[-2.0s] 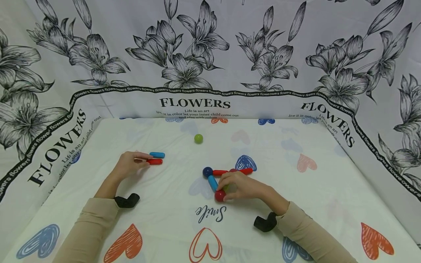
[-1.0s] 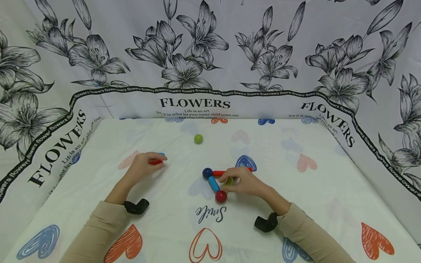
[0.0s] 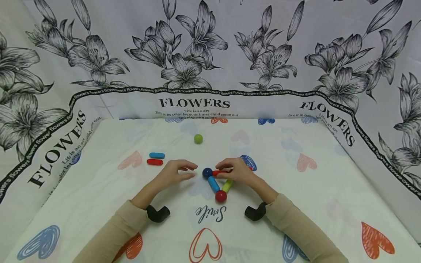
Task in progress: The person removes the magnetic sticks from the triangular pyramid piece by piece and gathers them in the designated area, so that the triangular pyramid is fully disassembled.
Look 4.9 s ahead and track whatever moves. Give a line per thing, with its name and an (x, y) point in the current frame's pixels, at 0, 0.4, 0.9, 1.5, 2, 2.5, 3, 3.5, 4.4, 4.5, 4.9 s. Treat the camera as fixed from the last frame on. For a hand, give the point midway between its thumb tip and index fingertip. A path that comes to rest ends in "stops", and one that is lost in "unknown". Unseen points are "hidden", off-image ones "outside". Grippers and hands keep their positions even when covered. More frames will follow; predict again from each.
left hand: (191, 172) (200, 173) (204, 173) (203, 174) (203, 174) (203, 174) (202, 174) (203, 174) (200, 172) (200, 172) (196, 170)
right hand: (212, 173) (211, 174) (211, 174) (211, 174) (212, 171) (214, 169) (208, 177) (206, 180) (206, 183) stops

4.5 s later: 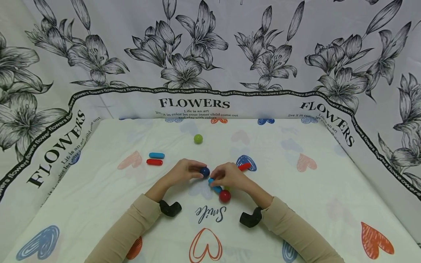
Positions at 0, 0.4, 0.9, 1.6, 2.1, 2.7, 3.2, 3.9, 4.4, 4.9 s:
dark blue magnetic ball: (205, 172) (201, 170) (196, 166) (190, 152) (187, 143) (186, 138) stops
red magnetic ball: (225, 197) (224, 196) (224, 196) (223, 195) (219, 193) stops
red magnetic stick: hidden (215, 173) (219, 172) (221, 171) stops
left hand: (200, 172) (196, 170) (191, 166) (185, 152) (182, 142) (181, 136) (181, 136) (179, 135) (182, 142) (196, 161)
right hand: (206, 184) (205, 186) (211, 191) (215, 198) (211, 196) stops

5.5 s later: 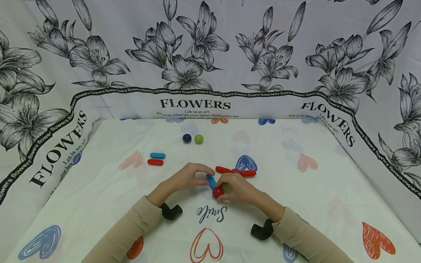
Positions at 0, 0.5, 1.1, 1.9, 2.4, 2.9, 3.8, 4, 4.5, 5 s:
light blue magnetic stick: (212, 181) (211, 183) (207, 184) (201, 181) (190, 178) (180, 175) (162, 170) (157, 169) (153, 168) (152, 168)
left hand: (207, 180) (210, 186) (207, 189) (201, 186) (190, 183) (180, 179) (160, 172) (156, 171) (150, 170) (149, 170)

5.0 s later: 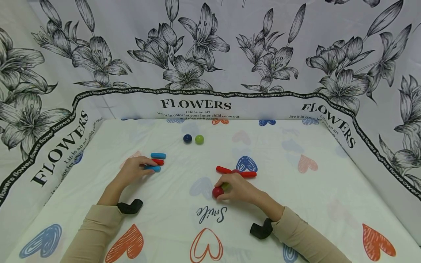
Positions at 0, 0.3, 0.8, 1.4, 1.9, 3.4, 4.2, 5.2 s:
red magnetic ball: (218, 192) (218, 192) (218, 192) (216, 191) (211, 189) (211, 188) (211, 190) (200, 189)
red magnetic stick: (248, 174) (248, 174) (249, 175) (253, 176) hidden hidden hidden (254, 181)
left hand: (149, 170) (149, 169) (150, 169) (163, 172) (180, 179) (208, 190) (207, 192) (196, 191)
right hand: (210, 196) (211, 196) (215, 192) (217, 189) (214, 189) (214, 189) (213, 191) (214, 194)

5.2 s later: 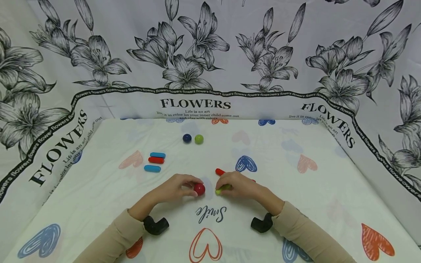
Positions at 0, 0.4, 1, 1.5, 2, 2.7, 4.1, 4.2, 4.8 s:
red magnetic ball: (199, 189) (195, 180) (192, 174) (188, 164) (181, 154) (174, 142) (174, 139) stops
red magnetic stick: (253, 181) (248, 180) (241, 180) stops
left hand: (196, 191) (191, 182) (188, 176) (183, 165) (175, 154) (169, 140) (168, 136) (168, 136) (163, 138)
right hand: (213, 194) (212, 196) (222, 181) (224, 183) stops

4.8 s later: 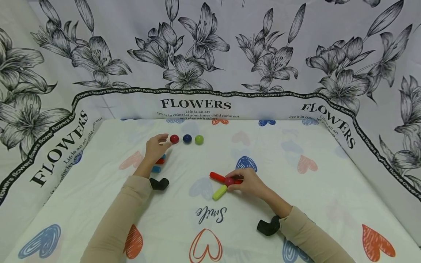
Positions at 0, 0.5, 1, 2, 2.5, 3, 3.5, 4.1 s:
red magnetic stick: (218, 177) (213, 179) (212, 179) (212, 180) (212, 180) (212, 180) (212, 180) (200, 178)
left hand: (164, 138) (168, 142) (183, 156) (208, 181) (209, 182) (210, 181) (208, 182) (196, 180)

